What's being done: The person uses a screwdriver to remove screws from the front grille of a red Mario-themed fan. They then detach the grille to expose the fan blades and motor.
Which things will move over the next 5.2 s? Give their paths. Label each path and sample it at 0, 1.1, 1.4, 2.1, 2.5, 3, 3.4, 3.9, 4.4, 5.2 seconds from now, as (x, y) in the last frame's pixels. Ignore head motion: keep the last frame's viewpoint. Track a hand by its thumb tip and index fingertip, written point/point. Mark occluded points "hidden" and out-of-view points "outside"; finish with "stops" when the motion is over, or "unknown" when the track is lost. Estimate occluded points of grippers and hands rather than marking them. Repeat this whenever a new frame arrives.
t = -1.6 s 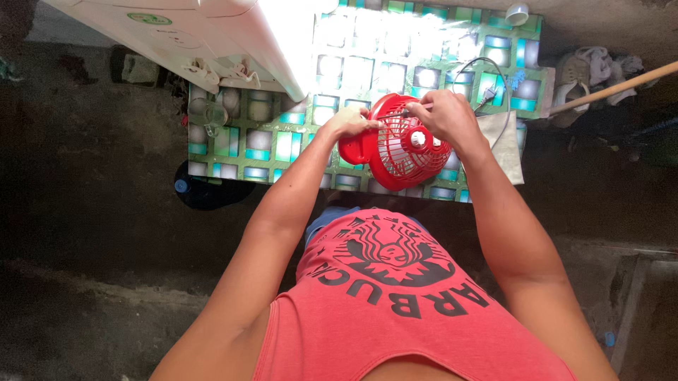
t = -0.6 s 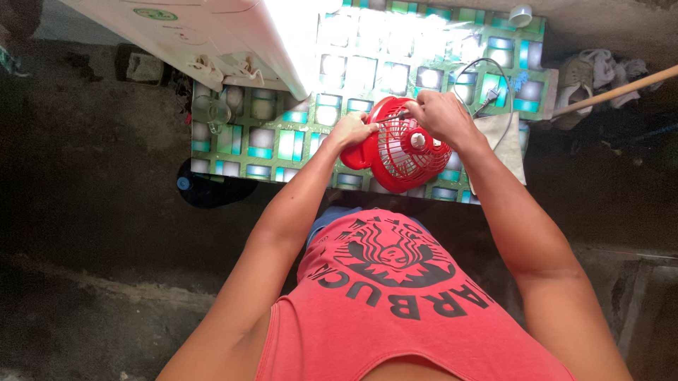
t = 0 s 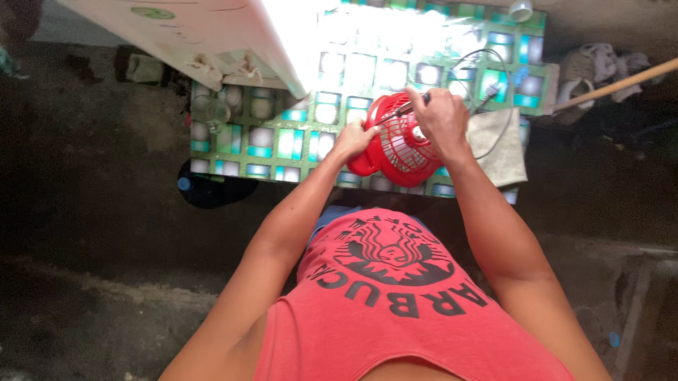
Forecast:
red Mario fan: (403, 140) (403, 147) (401, 148) (403, 149) (402, 148) (401, 150) (401, 150) (399, 150) (400, 150) (402, 113)
screwdriver: (405, 109) (402, 119) (397, 123) (402, 121) (401, 122) (398, 122) (397, 127) (392, 129) (388, 132) (411, 111)
left hand: (378, 128)/(366, 129) (376, 140)/(368, 135) (376, 141)/(369, 137) (375, 144)/(365, 138) (376, 141)/(364, 136) (374, 144)/(365, 140) (373, 144)/(364, 140) (371, 145)/(365, 141) (366, 139)/(365, 141) (375, 93)/(367, 93)
right hand: (412, 91)/(426, 104) (400, 109)/(417, 113) (393, 117)/(405, 111) (397, 125)/(405, 116) (396, 111)/(415, 118) (390, 121)/(407, 109) (394, 133)/(398, 118) (394, 134)/(391, 124) (385, 130)/(393, 123) (417, 116)/(420, 104)

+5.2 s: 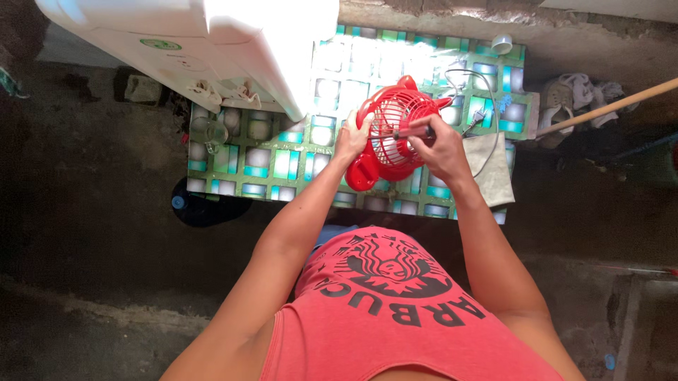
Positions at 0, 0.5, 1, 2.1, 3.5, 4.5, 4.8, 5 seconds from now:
screwdriver: (405, 133) (426, 129) (420, 127) (406, 140) (409, 142) (414, 147) stops
left hand: (371, 114)/(363, 114) (376, 116)/(367, 109) (374, 116)/(366, 108) (375, 115)/(372, 101) (382, 113)/(384, 95) stops
right hand: (411, 138)/(413, 127) (437, 132)/(440, 123) (435, 127)/(436, 125) (419, 140)/(403, 147) (417, 138)/(402, 153) (425, 139)/(405, 158) (411, 149)/(423, 147) (410, 148)/(424, 146)

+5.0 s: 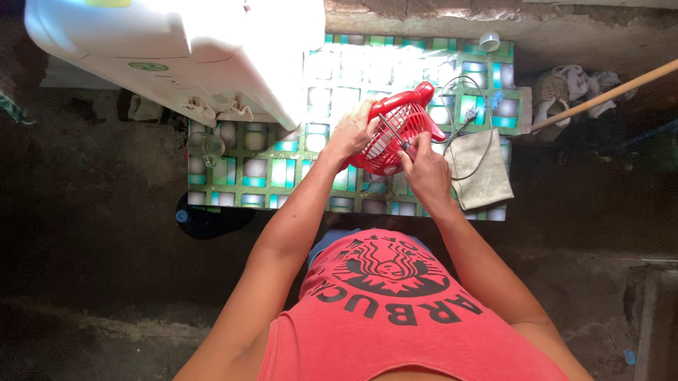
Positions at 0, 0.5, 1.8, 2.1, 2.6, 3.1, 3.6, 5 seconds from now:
red Mario fan: (392, 130) (392, 130) (385, 137) (380, 140) (375, 145) (392, 113) (391, 117) (394, 123)
screwdriver: (405, 145) (405, 145) (420, 137) (417, 142) (412, 148) (427, 129) (420, 129) (414, 128)
left hand: (377, 118)/(377, 101) (375, 119)/(374, 102) (382, 97)/(369, 80) (387, 89)/(367, 100) (379, 95)/(361, 90) (386, 87)/(370, 76) (386, 94)/(376, 75) (390, 104)/(385, 81)
right hand: (401, 149)/(415, 146) (401, 152)/(418, 144) (422, 147)/(422, 142) (419, 150)/(421, 144) (412, 155)/(416, 149) (426, 132)/(427, 131) (419, 132)/(420, 136) (416, 140)/(419, 146)

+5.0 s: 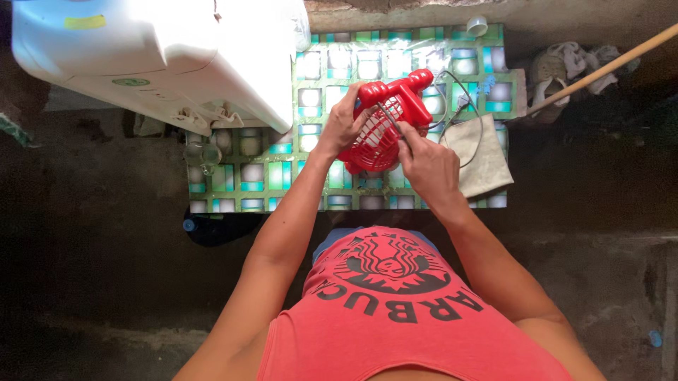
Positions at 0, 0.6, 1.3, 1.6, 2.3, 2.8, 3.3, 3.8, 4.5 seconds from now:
screwdriver: (400, 129) (402, 135) (409, 132) (408, 129) (410, 129) (411, 129) (407, 128) (407, 126) (414, 133)
right hand: (402, 141)/(408, 146) (403, 142)/(414, 145) (415, 135)/(411, 135) (410, 138)/(420, 136) (404, 133)/(419, 128) (407, 131)/(416, 128) (415, 128)/(412, 143) (413, 129)/(419, 134) (413, 142)/(424, 130)

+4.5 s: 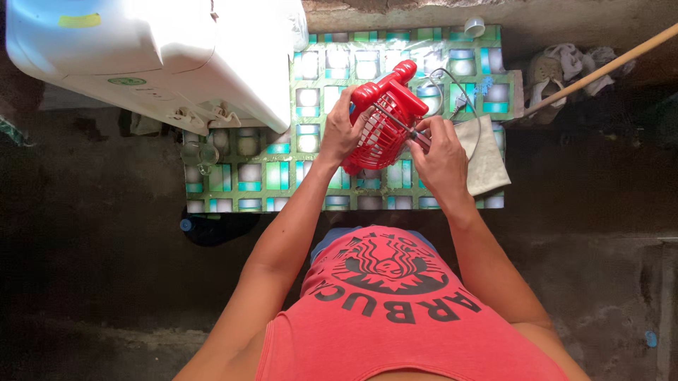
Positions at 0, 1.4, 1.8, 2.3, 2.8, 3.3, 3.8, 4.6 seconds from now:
red Mario fan: (380, 120) (373, 128) (392, 113) (378, 109) (379, 111) (383, 115) stops
screwdriver: (413, 133) (413, 172) (413, 158) (396, 147) (386, 145) (381, 151) (383, 150) (378, 147)
left hand: (374, 107)/(362, 86) (400, 166)/(385, 136) (386, 139)/(371, 109) (354, 123)/(340, 103) (349, 122)/(339, 107) (358, 118)/(346, 107) (360, 120)/(351, 103) (360, 118)/(351, 103)
right hand: (412, 142)/(423, 130) (401, 170)/(404, 162) (398, 157)/(407, 148) (396, 158)/(397, 142) (383, 152)/(381, 137) (387, 146)/(369, 155) (386, 148)/(372, 157) (384, 149)/(377, 159)

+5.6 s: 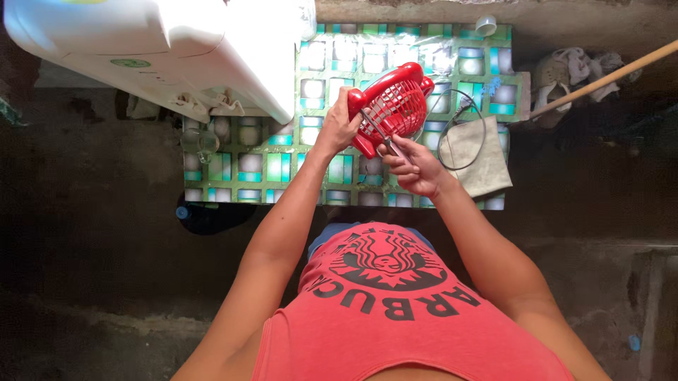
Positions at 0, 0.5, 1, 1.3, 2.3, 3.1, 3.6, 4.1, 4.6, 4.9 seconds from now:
red Mario fan: (392, 107) (396, 107) (394, 106) (394, 106) (387, 124) (401, 135) (404, 135) (395, 141) stops
screwdriver: (389, 142) (390, 143) (389, 140) (387, 137) (383, 142) (385, 165) (386, 169) (396, 130) (388, 118) (389, 119)
left hand: (368, 108)/(358, 94) (366, 109)/(359, 91) (367, 106)/(357, 91) (367, 106)/(358, 91) (358, 138)/(346, 133) (375, 175)/(367, 166) (379, 180)/(373, 168) (373, 174)/(370, 158) (364, 140)/(356, 125) (372, 125)/(371, 116)
right hand: (395, 137)/(386, 150) (387, 142)/(387, 152) (386, 147)/(398, 145) (390, 139)/(394, 145) (384, 144)/(396, 140) (381, 177)/(380, 171) (383, 173)/(391, 168) (398, 129)/(403, 125) (390, 119)/(398, 112) (390, 118)/(397, 112)

